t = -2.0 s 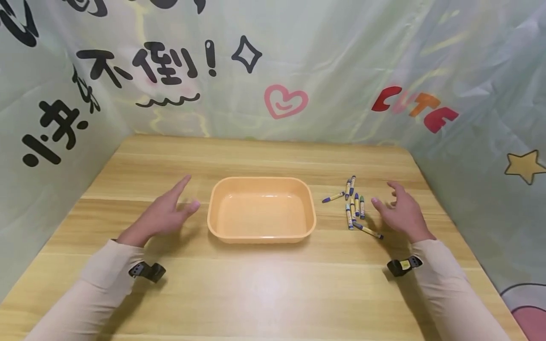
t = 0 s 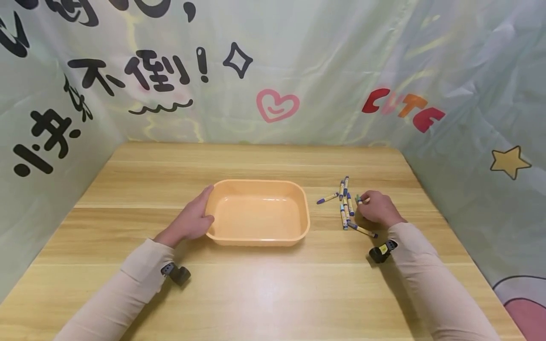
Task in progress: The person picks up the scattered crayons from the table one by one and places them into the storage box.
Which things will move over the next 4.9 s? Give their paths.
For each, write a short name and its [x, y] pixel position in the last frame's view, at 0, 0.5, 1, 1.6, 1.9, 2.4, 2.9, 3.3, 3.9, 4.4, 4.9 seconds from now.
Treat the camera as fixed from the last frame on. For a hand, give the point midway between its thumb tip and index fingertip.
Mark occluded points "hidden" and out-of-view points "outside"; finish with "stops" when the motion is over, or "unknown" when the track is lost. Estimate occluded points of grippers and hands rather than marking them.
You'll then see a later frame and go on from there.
green crayon: [359, 201] [359, 193] [353, 187] [343, 181] [338, 178] [327, 176] [312, 177] [302, 179] [283, 187] [271, 194] [262, 205]
right hand: [366, 204] [366, 196] [359, 188] [348, 182] [343, 179] [331, 177] [317, 177] [306, 180] [288, 189] [278, 197] [272, 207]

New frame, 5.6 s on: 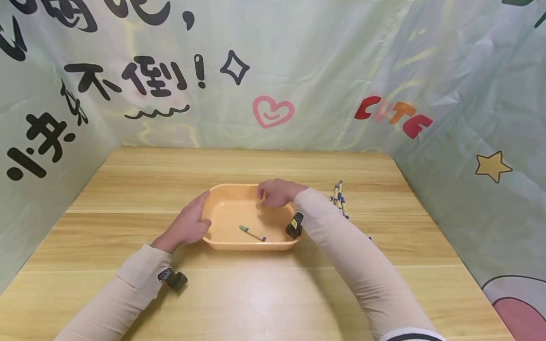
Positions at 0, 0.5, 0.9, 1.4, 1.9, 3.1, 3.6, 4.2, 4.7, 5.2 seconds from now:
purple crayon: hidden hidden hidden hidden [345, 208] [348, 202] [346, 195] [336, 189] [318, 184] [303, 184]
right hand: [264, 204] [278, 189] [303, 181] [338, 174] [350, 198] [355, 201] [351, 192] [338, 185] [321, 181] [305, 180]

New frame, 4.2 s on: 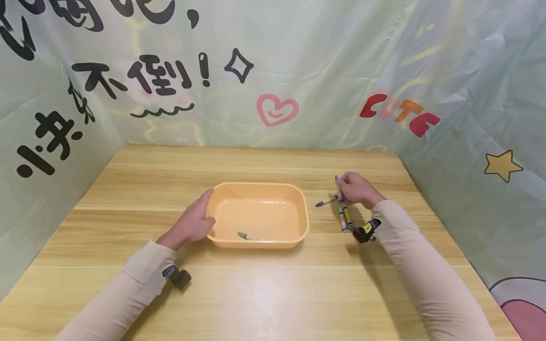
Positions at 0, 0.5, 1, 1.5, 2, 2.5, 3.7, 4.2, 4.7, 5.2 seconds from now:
purple crayon: [340, 188] [322, 183] [307, 182] [294, 186] [282, 191] [274, 199] [269, 214] stops
right hand: [343, 184] [325, 180] [309, 179] [294, 182] [283, 188] [276, 199] [270, 210] [279, 193] [306, 175] [335, 179]

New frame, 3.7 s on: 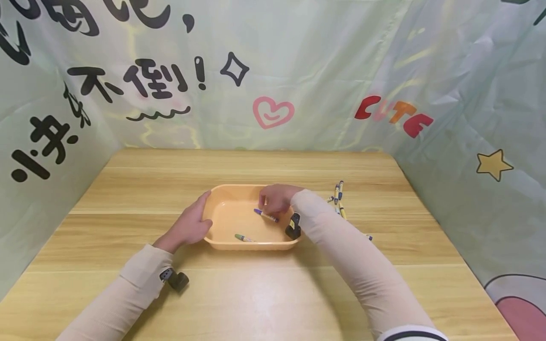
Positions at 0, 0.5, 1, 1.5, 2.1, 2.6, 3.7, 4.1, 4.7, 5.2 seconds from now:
dark blue crayon: [341, 189] [341, 189] hidden hidden hidden [340, 186] [339, 192] [334, 192] [309, 196] [286, 202]
right hand: [267, 211] [275, 194] [302, 176] [331, 180] [346, 186] [347, 188] [346, 193] [340, 191] [314, 196] [294, 199]

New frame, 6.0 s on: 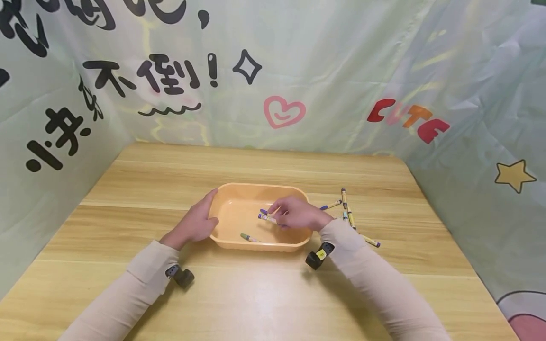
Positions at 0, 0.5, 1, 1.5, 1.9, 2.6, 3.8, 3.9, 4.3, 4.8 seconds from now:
dark blue crayon: [270, 219] [263, 224] [263, 225] [268, 222] [262, 223] [268, 232] stops
right hand: [278, 219] [270, 221] [270, 220] [273, 215] [270, 221] [269, 207] [371, 226] [376, 229] [373, 239] [375, 246]

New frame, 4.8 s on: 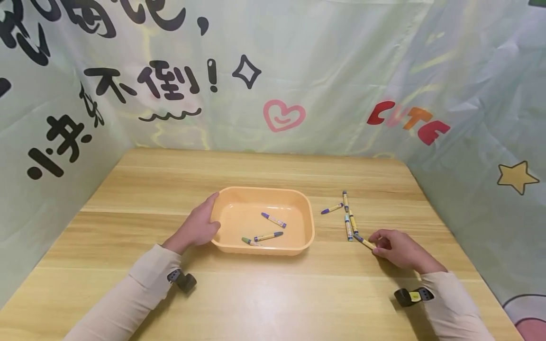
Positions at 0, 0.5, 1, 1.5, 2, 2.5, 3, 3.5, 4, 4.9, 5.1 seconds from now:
gray-blue crayon: [367, 242] [371, 240] [369, 233] [357, 225] [342, 215] [324, 210] [308, 206] [294, 204] [285, 208] [269, 213] [268, 216]
right hand: [377, 249] [381, 248] [377, 240] [365, 230] [350, 221] [332, 215] [316, 211] [300, 207] [291, 213] [276, 217] [277, 218]

